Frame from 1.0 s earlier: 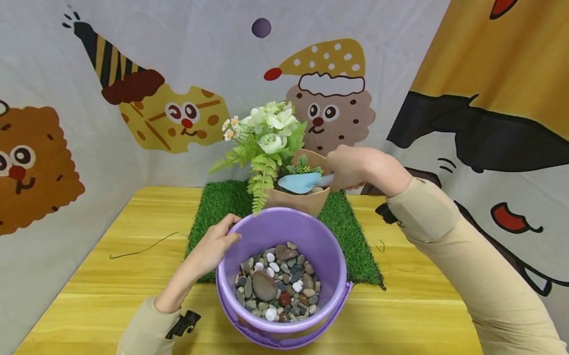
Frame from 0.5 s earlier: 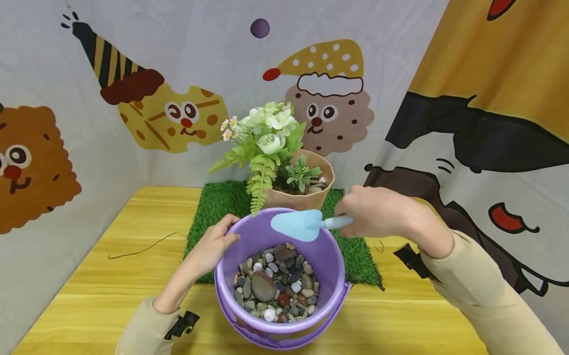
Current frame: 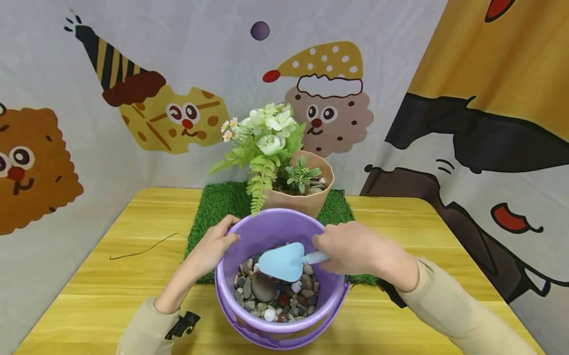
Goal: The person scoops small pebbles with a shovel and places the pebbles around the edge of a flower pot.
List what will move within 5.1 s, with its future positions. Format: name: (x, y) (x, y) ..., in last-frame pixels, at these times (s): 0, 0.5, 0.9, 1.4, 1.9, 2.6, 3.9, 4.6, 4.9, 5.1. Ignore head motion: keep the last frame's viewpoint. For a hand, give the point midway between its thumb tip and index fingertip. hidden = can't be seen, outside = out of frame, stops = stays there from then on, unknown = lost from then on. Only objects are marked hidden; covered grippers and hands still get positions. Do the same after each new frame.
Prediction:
left hand: (242, 232) (242, 232) (242, 232) (242, 232) (248, 215) (267, 191) (266, 193) (259, 173) (259, 182) (256, 187)
right hand: (327, 261) (312, 263) (311, 268) (312, 268) (322, 217) (334, 177) (333, 180) (330, 194) (333, 188) (334, 185)

